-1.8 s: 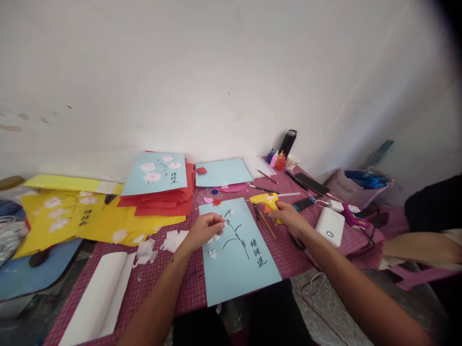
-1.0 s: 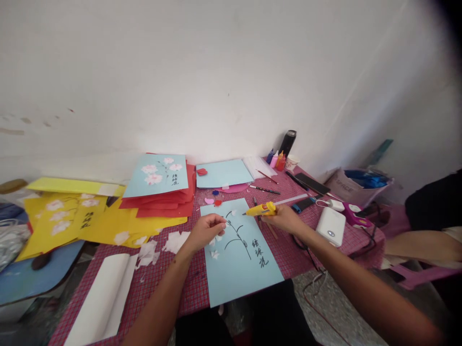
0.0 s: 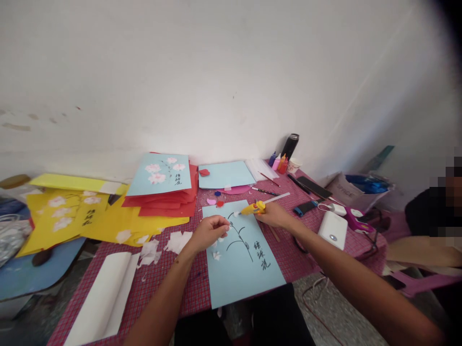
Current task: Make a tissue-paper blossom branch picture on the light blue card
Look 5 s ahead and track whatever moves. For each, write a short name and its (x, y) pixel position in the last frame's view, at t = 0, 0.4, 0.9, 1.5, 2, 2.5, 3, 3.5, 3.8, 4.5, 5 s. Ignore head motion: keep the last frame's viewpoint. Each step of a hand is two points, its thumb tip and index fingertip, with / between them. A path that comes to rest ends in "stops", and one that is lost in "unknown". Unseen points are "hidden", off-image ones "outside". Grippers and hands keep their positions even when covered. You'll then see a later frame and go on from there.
yellow hot glue gun: (256, 208) (254, 207) (255, 207) (255, 208) (255, 210) (252, 210) (253, 204) (275, 197) (272, 204) stops
left hand: (230, 227)/(229, 227) (232, 232)/(232, 232) (233, 232)/(233, 232) (233, 232)/(232, 232) (233, 232)/(233, 232) (233, 232)/(233, 232) (233, 232)/(233, 233) (232, 231)/(232, 232) (230, 226)/(230, 226) (229, 223)/(229, 221) (231, 227)/(238, 222)
right hand: (259, 215)/(259, 215) (258, 215)/(258, 215) (259, 214)/(258, 214) (260, 215)/(259, 216) (261, 218)/(261, 220) (259, 216)/(259, 216) (262, 209)/(261, 207) (276, 204)/(279, 208) (272, 207)/(277, 214) (233, 226)/(233, 230) (240, 222)/(239, 227)

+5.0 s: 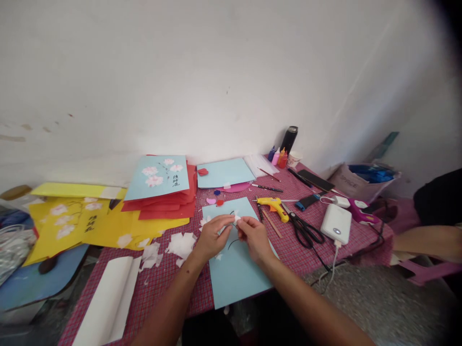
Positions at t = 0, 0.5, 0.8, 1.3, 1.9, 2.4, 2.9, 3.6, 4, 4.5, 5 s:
small white tissue petal: (236, 220) (235, 227) (236, 227) (237, 227) (238, 229) (241, 210) (238, 211) stops
small white tissue petal: hidden hidden hidden hidden hidden hidden hidden hidden hidden (220, 228) (231, 226)
left hand: (230, 226)/(237, 221) (233, 228)/(236, 227) (232, 227)/(235, 228) (233, 227)/(236, 228) (235, 228)/(237, 228) (234, 236)/(235, 235) (233, 237)/(236, 236) (233, 237)/(236, 235) (212, 215)/(216, 212) (212, 214)/(215, 211) (229, 230)/(231, 230)
right hand: (238, 221)/(238, 226) (239, 230)/(235, 231) (238, 230)/(236, 227) (240, 231)/(239, 226) (241, 229)/(241, 231) (246, 211)/(244, 213) (245, 211)/(242, 213) (243, 212)/(240, 213) (246, 215)/(241, 212) (226, 228)/(224, 229) (233, 228)/(232, 228)

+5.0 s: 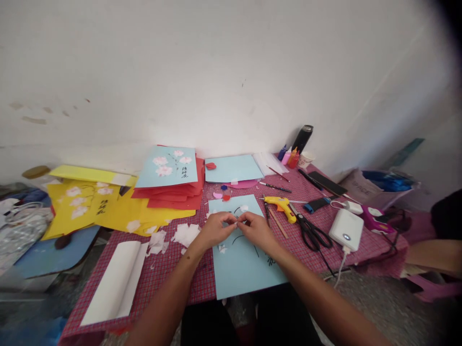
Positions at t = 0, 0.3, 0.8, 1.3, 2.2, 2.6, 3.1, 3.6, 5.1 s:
small white tissue petal: (238, 221) (238, 222) (246, 215) (247, 210) stops
left hand: (235, 225)/(238, 225) (234, 223)/(237, 224) (235, 225)/(239, 218) (237, 230)/(239, 230) (237, 231)/(239, 230) (238, 231)/(240, 230) (218, 210)/(222, 208) (218, 215)/(224, 213) (226, 220)/(228, 219)
right hand: (240, 223)/(238, 224) (238, 224)/(237, 219) (249, 218)/(248, 220) (253, 212)/(252, 214) (250, 209)/(249, 212) (249, 210)/(248, 211) (266, 219)/(264, 218) (282, 207)/(286, 207) (248, 208)/(248, 209)

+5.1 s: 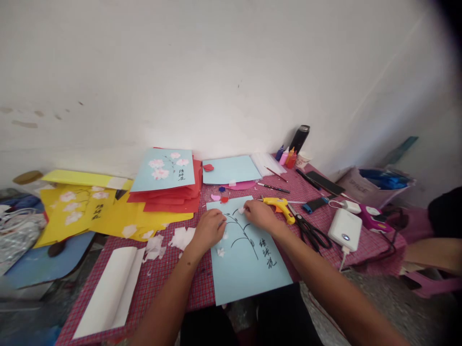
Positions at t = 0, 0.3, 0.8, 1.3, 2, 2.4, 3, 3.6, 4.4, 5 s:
small white tissue petal: hidden hidden hidden hidden (222, 220) (228, 221) (228, 224) (245, 216) (240, 211) (241, 211)
left hand: (225, 223)/(227, 222) (224, 223)/(226, 223) (224, 223)/(227, 221) (219, 227)/(227, 219) (214, 222)/(221, 217) (224, 226)/(226, 220) (227, 227)/(230, 226) stops
right hand: (246, 210)/(247, 211) (247, 210)/(248, 212) (269, 208)/(268, 209) (282, 209)/(286, 212) (229, 224)/(227, 221) (234, 224)/(232, 224) (231, 228)/(227, 222) (249, 219)/(247, 220) (246, 213)/(247, 217) (247, 215)/(247, 215)

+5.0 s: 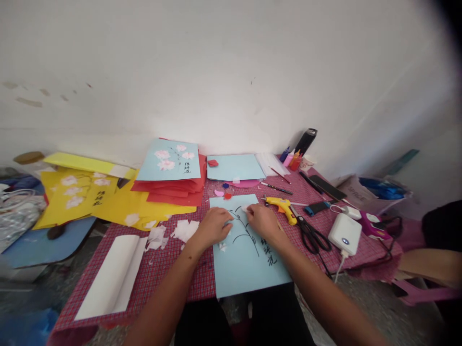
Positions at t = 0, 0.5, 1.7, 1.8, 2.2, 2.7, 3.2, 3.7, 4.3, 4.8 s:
small white tissue petal: hidden hidden hidden hidden (232, 224) (236, 220) (236, 223) (249, 215) (246, 211) (244, 210)
left hand: (231, 224)/(234, 221) (221, 213)/(227, 210) (225, 217)/(230, 216) (225, 217)/(230, 216) (225, 218)/(230, 217) (234, 223)/(238, 223) (235, 224)/(238, 224) (234, 225)/(237, 224) (235, 229)/(234, 231) (235, 229)/(235, 232)
right hand: (251, 212)/(250, 212) (237, 232)/(233, 227) (239, 227)/(238, 229) (236, 229)/(234, 229) (236, 226)/(236, 230) (237, 220)/(239, 225) (236, 226)/(238, 224) (251, 217)/(251, 221) (249, 213)/(250, 217) (248, 212)/(249, 213)

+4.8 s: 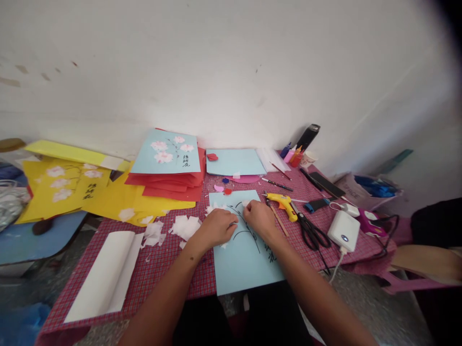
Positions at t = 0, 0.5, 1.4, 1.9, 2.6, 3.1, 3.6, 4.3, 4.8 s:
yellow hot glue gun: (283, 201) (283, 201) (283, 200) (290, 192) (268, 179) (255, 183) (251, 187) stops
left hand: (236, 226)/(236, 228) (236, 226)/(236, 228) (238, 223)/(240, 224) (238, 222)/(241, 221) (251, 222)/(252, 206) (254, 226)/(254, 214) (254, 227)/(254, 214) (254, 228)/(253, 216) (254, 229)/(251, 217)
right hand: (249, 208)/(249, 210) (247, 207)/(249, 211) (287, 207)/(292, 209) (294, 200)/(294, 200) (270, 186)/(273, 177) (261, 184)/(261, 177) (258, 186)/(256, 179) stops

